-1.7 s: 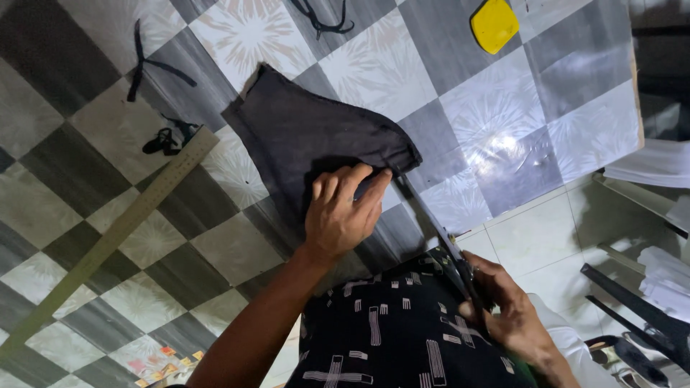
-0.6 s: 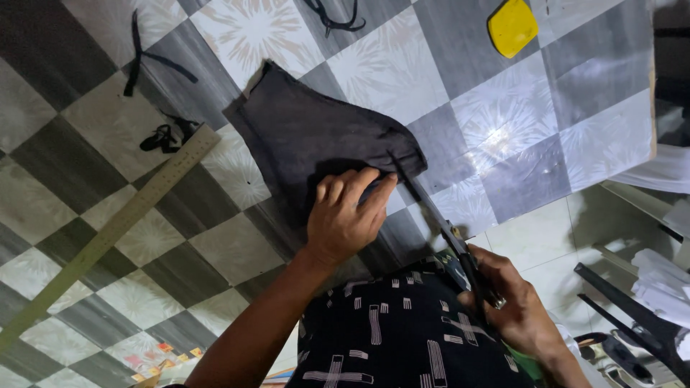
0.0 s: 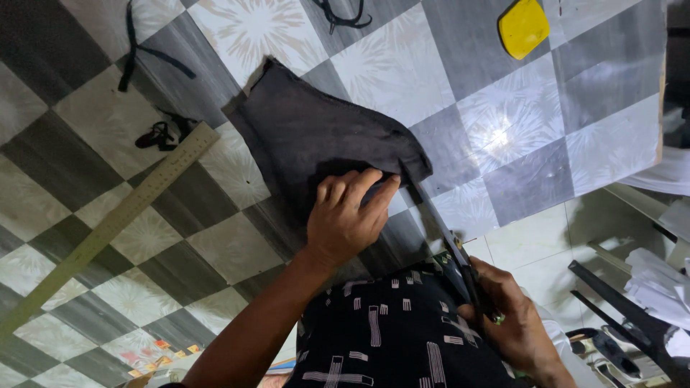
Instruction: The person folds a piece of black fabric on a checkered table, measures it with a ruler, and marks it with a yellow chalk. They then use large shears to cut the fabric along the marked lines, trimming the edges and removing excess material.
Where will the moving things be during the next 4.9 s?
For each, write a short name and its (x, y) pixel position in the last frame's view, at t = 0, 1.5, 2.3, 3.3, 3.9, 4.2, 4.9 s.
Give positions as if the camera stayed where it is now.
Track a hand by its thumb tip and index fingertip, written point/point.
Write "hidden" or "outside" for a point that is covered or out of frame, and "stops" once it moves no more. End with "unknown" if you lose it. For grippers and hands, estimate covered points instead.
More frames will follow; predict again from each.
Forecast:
large black shears: (455, 248) (467, 243) (489, 239) (475, 250) (462, 240) (467, 240) (498, 257)
left hand: (383, 194)/(396, 180) (387, 195)/(399, 180) (385, 196)/(400, 176) (392, 175)/(395, 147) (393, 174)/(395, 148) (393, 177)/(393, 145) (426, 156)/(442, 151)
right hand: (464, 313)/(474, 268) (478, 311)/(488, 257) (537, 283)/(513, 264) (504, 303)/(493, 265) (474, 309)/(483, 256) (480, 307)/(485, 255) (523, 325)/(517, 282)

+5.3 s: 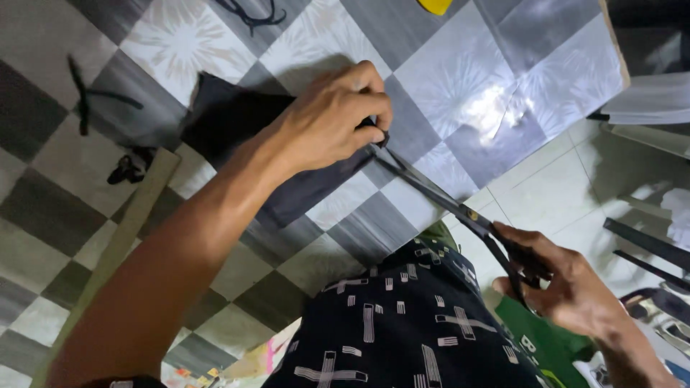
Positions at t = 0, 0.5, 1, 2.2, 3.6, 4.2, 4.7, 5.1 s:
large black shears: (469, 218) (451, 186) (455, 176) (456, 169) (435, 145) (436, 144) (407, 141) (390, 147)
left hand: (380, 135)/(376, 127) (382, 133)/(380, 126) (338, 133)/(327, 132) (336, 168)/(350, 154) (331, 167)/(345, 154) (341, 170)/(348, 153) stops
right hand: (497, 289)/(494, 230) (488, 256)/(480, 194) (500, 242)/(486, 183) (521, 238)/(506, 174) (487, 207)/(464, 144) (487, 196)/(464, 140) (460, 201)/(429, 148) (435, 209)/(418, 150)

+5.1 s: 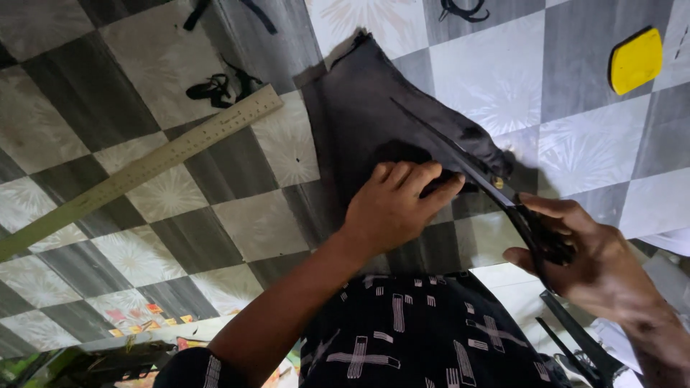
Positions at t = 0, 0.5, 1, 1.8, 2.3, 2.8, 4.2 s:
large black shears: (495, 188) (487, 189) (467, 180) (447, 176) (445, 172) (451, 166) outside
wide black fabric offcut strip: hidden hidden (460, 127) (460, 127) (460, 127) (460, 127) (522, 24)
left hand: (443, 193)/(460, 177) (433, 197)/(448, 178) (363, 145)/(367, 129) (363, 141)/(368, 127) (363, 133)/(368, 125) (356, 134)/(366, 122) (573, 140)/(583, 64)
right hand: (515, 265)/(526, 205) (500, 263)/(512, 205) (475, 253)/(492, 200) (446, 241)/(465, 195) (439, 238)/(466, 185) (457, 220)/(472, 191) outside

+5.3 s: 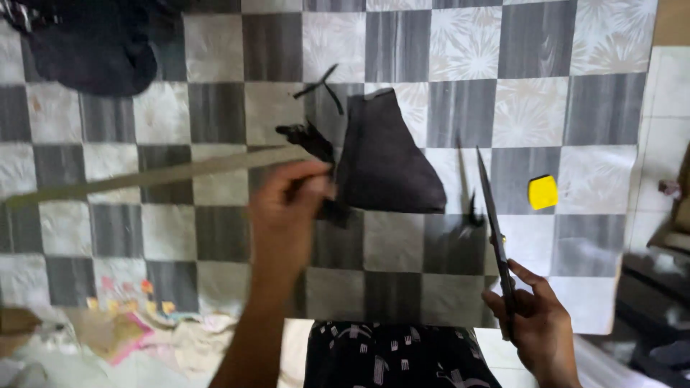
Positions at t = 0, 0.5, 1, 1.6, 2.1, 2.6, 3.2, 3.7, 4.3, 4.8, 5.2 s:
large black shears: (497, 239) (496, 313) (488, 279) (460, 303) (442, 261) (457, 261) (455, 297) (460, 284) (459, 272) (459, 264) (464, 264)
folded black fabric piece: (384, 160) (384, 160) (384, 160) (389, 169) (395, 136) (380, 131) (395, 147) stops
wide black fabric offcut strip: (313, 149) (502, 216) (403, 100) outside outside outside hidden hidden hidden hidden hidden
thin curled black fabric scrap: (471, 219) (508, 221) hidden hidden hidden hidden hidden hidden hidden hidden hidden
left hand: (321, 180)/(323, 168) (469, 221)/(474, 223) (371, 89)/(374, 70) (393, 118)/(401, 100) (381, 111)/(383, 91) (439, 154)/(443, 151) (422, 205)/(434, 194) (417, 205)/(437, 193) stops
right hand: (488, 296)/(508, 264) (471, 364)/(489, 344) (465, 341)/(484, 310) (437, 322)/(468, 297) (410, 304)/(437, 284) (428, 307)/(454, 283) (439, 352)/(459, 319) (443, 335)/(463, 302) (439, 318)/(466, 294) (440, 312)/(463, 286) (463, 324)/(469, 290)

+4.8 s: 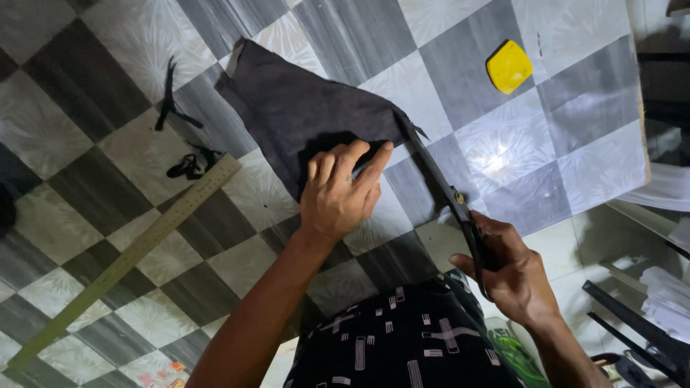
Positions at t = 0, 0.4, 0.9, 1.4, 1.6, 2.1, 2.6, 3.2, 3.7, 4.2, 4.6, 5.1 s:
large black shears: (455, 200) (460, 199) (466, 192) (466, 173) (472, 174) (478, 168) (466, 153) (478, 149) (472, 137) (432, 234) (429, 225) (428, 224)
left hand: (369, 170)/(387, 148) (368, 169)/(386, 148) (368, 171)/(386, 148) (370, 168)/(388, 147) (368, 169)/(387, 146) (375, 170)/(386, 146) (376, 168)/(386, 147) (377, 166)/(385, 147) (371, 165)/(382, 146) (384, 152)/(393, 134) (385, 155)/(406, 137) (385, 153)/(405, 137)
right hand: (457, 263)/(470, 222) (486, 266)/(477, 227) (479, 258)/(492, 210) (504, 235)/(488, 190) (506, 237)/(494, 188) (511, 231)/(504, 176) (494, 215)/(491, 161) (506, 205)/(504, 154) (508, 200)/(502, 161) (420, 292)/(442, 256) (409, 276)/(439, 245) (407, 272)/(439, 245)

